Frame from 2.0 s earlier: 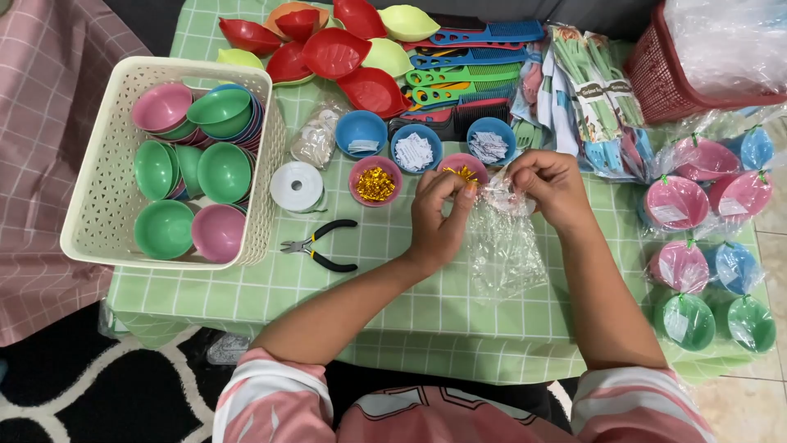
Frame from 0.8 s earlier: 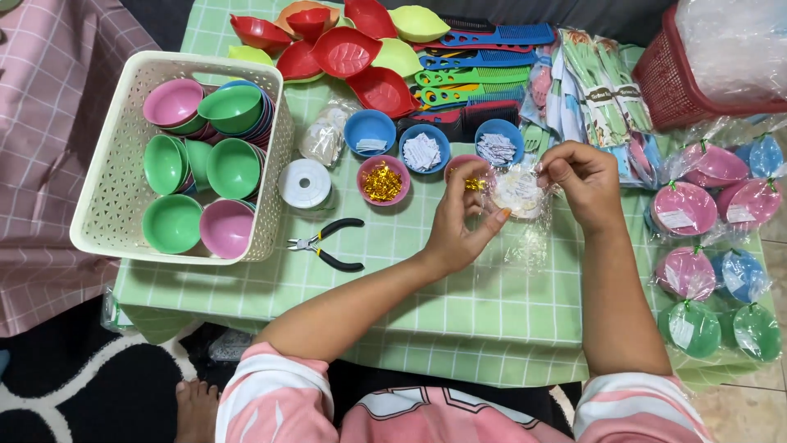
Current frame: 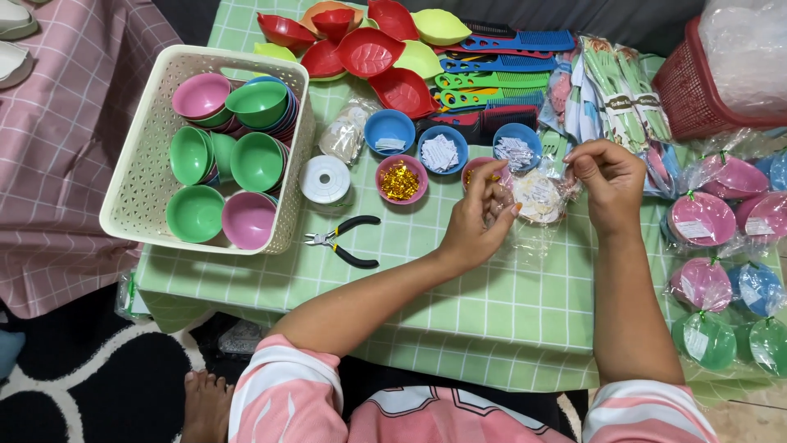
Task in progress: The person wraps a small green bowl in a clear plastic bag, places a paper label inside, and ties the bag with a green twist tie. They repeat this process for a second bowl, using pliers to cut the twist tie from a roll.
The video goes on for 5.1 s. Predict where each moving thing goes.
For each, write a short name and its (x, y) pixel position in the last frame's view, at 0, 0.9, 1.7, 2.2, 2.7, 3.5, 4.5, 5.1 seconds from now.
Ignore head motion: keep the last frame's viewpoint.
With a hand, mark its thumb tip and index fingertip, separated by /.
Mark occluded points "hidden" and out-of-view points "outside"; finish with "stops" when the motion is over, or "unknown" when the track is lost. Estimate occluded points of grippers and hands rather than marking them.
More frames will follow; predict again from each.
clear plastic bag: (534, 215) (512, 195) (508, 162) (487, 168) (418, 227) (441, 229) (460, 222) (458, 218)
small green bowl: (257, 161) (257, 161) (257, 161) (257, 161) (257, 161) (244, 143) (471, 125) (468, 143)
left hand: (510, 207)/(502, 163) (491, 191)/(481, 145) (482, 171)/(481, 147) (470, 176)/(458, 134) (408, 232)/(360, 179) (210, 152)/(209, 134) (455, 140)/(460, 82) (449, 144)/(467, 104)
right hand: (578, 154)/(570, 159) (529, 128)/(525, 133) (317, 161)/(317, 155) (512, 125)/(511, 92) (439, 190)/(436, 177) (453, 182)/(454, 169) (480, 198)/(479, 184) (487, 195)/(487, 183)

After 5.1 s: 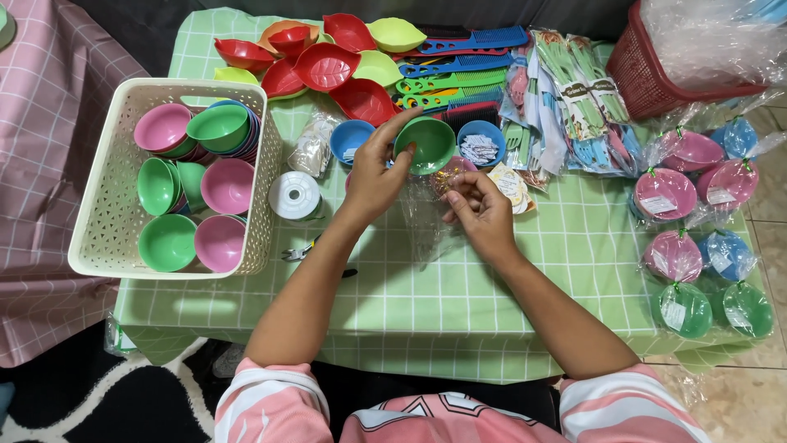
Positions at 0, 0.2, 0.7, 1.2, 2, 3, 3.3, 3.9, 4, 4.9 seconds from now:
clear plastic bag: (427, 219) (430, 220) (445, 209) (460, 205) (466, 203) (458, 209) (455, 212) (453, 218) (453, 220) (450, 225)
small green bowl: (424, 145) (434, 154) (443, 167) (460, 169) (466, 164) (458, 169) (455, 172) (449, 178) (447, 181) (446, 187)
white paper label: hidden hidden hidden hidden hidden (405, 133) (421, 146) (435, 161) (435, 167) (439, 185)
left hand: (407, 148)/(417, 109) (419, 147)/(430, 117) (423, 148)/(442, 130) (437, 157)/(453, 143) (347, 155)/(359, 153) (387, 129)/(402, 134) (420, 166)/(427, 149) (427, 152)/(433, 151) (434, 158)/(441, 156) (439, 166)/(453, 158)
right hand: (452, 193)/(451, 181) (454, 191)/(456, 178) (463, 184)/(463, 163) (480, 178)/(481, 144) (486, 174)/(492, 142) (478, 179)/(479, 148) (477, 182)/(477, 150) (466, 187)/(467, 157) (460, 187)/(462, 155) (457, 192)/(452, 163)

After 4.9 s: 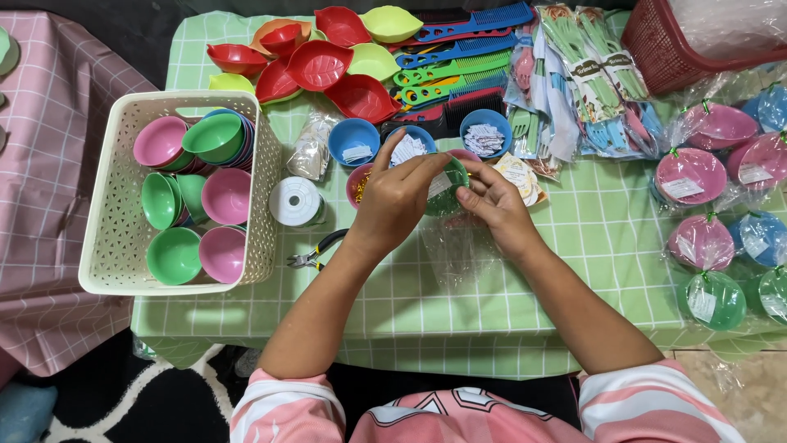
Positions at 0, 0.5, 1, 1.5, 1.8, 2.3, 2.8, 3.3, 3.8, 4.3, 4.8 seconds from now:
clear plastic bag: (453, 226) (452, 211) (454, 204) (451, 209) (460, 213) (455, 220) (455, 224) (449, 225) (442, 225) (445, 217) (460, 200)
small green bowl: (445, 187) (457, 171) (466, 165) (462, 179) (467, 181) (463, 205) (457, 221) (450, 226) (439, 237) (441, 230) (455, 210)
white paper label: (439, 185) (452, 166) (463, 161) (461, 172) (462, 175) (458, 202) (453, 215) (443, 219) (432, 230) (434, 227) hidden
left hand: (437, 165)/(452, 156) (435, 161)/(442, 141) (434, 152)/(440, 136) (442, 161)/(451, 139) (442, 169)/(448, 151) (446, 164)/(446, 161) (449, 166)/(446, 163) (445, 165)/(443, 164) (448, 166)/(447, 167) (439, 160)/(442, 156) (482, 213)/(452, 151)
right hand: (458, 191)/(452, 160) (469, 181)/(475, 141) (482, 177)/(490, 137) (487, 177)/(500, 165) (487, 170)/(484, 146) (483, 181)/(476, 174) (493, 182)/(491, 185) (485, 199)/(476, 183) (455, 209)/(455, 196) (459, 198)/(460, 176) (478, 188)/(485, 187)

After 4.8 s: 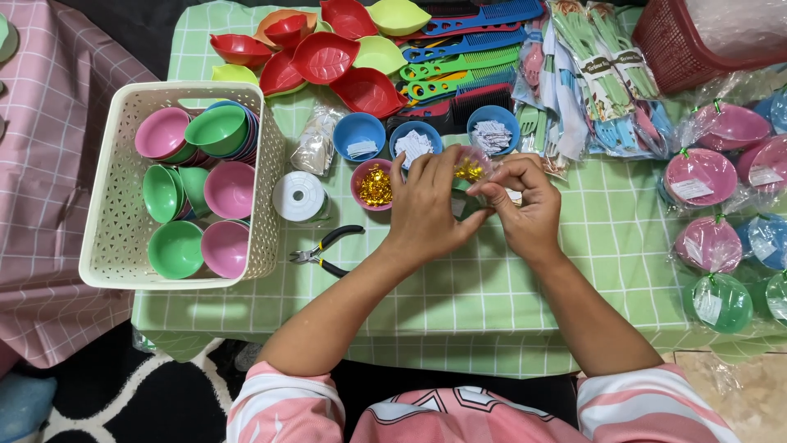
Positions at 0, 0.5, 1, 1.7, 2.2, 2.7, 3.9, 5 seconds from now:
clear plastic bag: (467, 197) (470, 197) (485, 207) (460, 176) (451, 191) (453, 197) (467, 236) (459, 244)
small green bowl: (461, 207) (454, 207) (461, 220) (453, 184) (451, 209) (455, 210) (469, 250) (466, 253)
white paper label: hidden hidden hidden hidden (451, 220) (458, 217) (473, 265) (468, 268)
left hand: (488, 210)/(459, 146) (473, 211)/(467, 151) (477, 223)/(486, 161) (475, 189)/(455, 153) (472, 184)/(444, 124) (446, 161)/(409, 116) (414, 237)/(412, 212) (299, 247)/(314, 239)
right hand: (486, 185)/(493, 183) (496, 183)/(505, 174) (511, 182)/(523, 150) (499, 204)/(489, 136) (454, 211)/(445, 190) (463, 198)/(446, 174) (486, 233)/(488, 199) (361, 277)/(352, 259)

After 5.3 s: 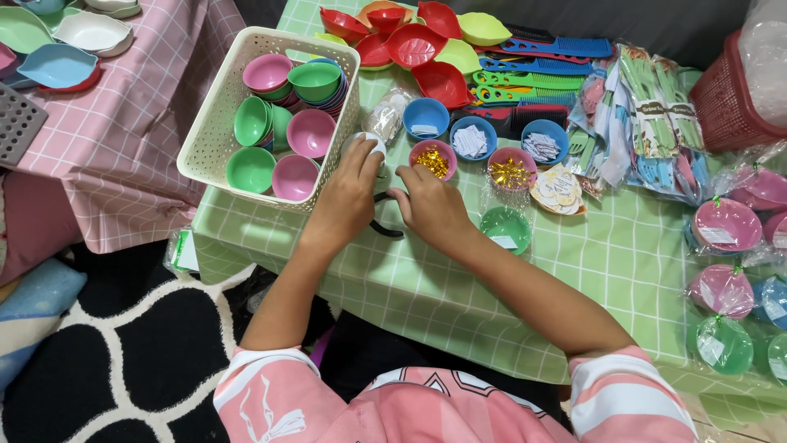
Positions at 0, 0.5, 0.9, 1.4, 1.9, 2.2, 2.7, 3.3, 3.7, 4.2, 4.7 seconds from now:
black-handled pliers: (379, 214) (379, 214) (379, 214) (379, 214) (373, 213) (376, 207) (407, 213) (408, 181) (404, 182) (403, 183) (400, 190)
green twist tie: hidden hidden (393, 176) (403, 168) (385, 156) (385, 157) (383, 155) (385, 154) (387, 154) (387, 155) (385, 164)
left hand: (366, 173)/(380, 156) (375, 175)/(387, 160) (391, 180)/(385, 182) (388, 183)/(391, 179) (378, 179)/(384, 173) (374, 177)/(384, 174) (371, 175)/(382, 170) (371, 176)/(378, 172) (371, 177)/(378, 172) (373, 179)/(380, 171) (378, 180)/(377, 181)
right hand: (395, 192)/(397, 174) (395, 178)/(403, 181) (407, 167)/(407, 170) (428, 153)/(429, 151) (400, 237)/(401, 225) (378, 249)/(379, 217) (418, 233)/(415, 216) (403, 190)/(407, 178) (401, 190)/(402, 177) (400, 191)/(400, 180) (391, 195)/(404, 195)

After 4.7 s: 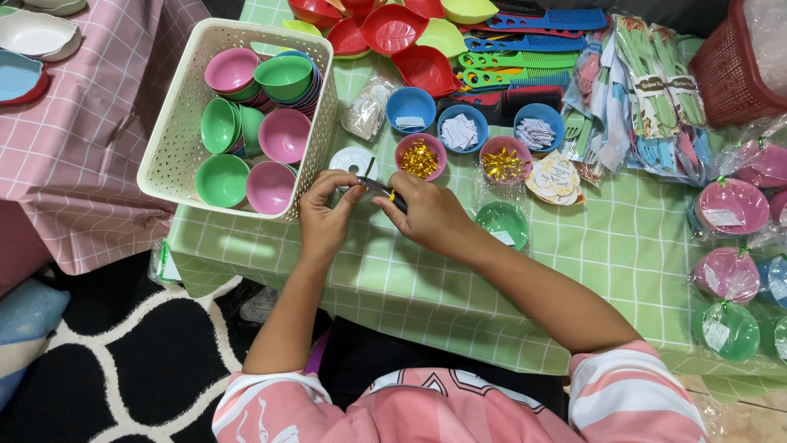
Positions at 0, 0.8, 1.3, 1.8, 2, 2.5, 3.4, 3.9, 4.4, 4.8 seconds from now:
black-handled pliers: (387, 193) (387, 190) (386, 192) (386, 192) (392, 194) (400, 186) (386, 209) (393, 219) (400, 213) (400, 213)
green twist tie: (369, 166) (368, 157) (368, 160) (364, 170) (371, 164) (384, 166) (384, 182) (384, 191) (585, 188) (557, 225)
left hand: (363, 185)/(362, 186) (361, 184)/(359, 184) (359, 184)/(358, 184) (362, 185)/(360, 184) (363, 187)/(361, 187) (369, 189)/(371, 177) (371, 186)/(371, 190) (379, 193)/(382, 191) (482, 217)/(481, 218) (492, 220)/(494, 200)
right hand: (377, 200)/(392, 198) (378, 196)/(384, 192) (377, 198)/(384, 193) (379, 195)/(391, 190) (383, 197)/(391, 202) (387, 186)/(394, 195) (386, 225)/(396, 199) (391, 206)/(387, 181) (581, 182)/(584, 182) (559, 221)/(563, 210)

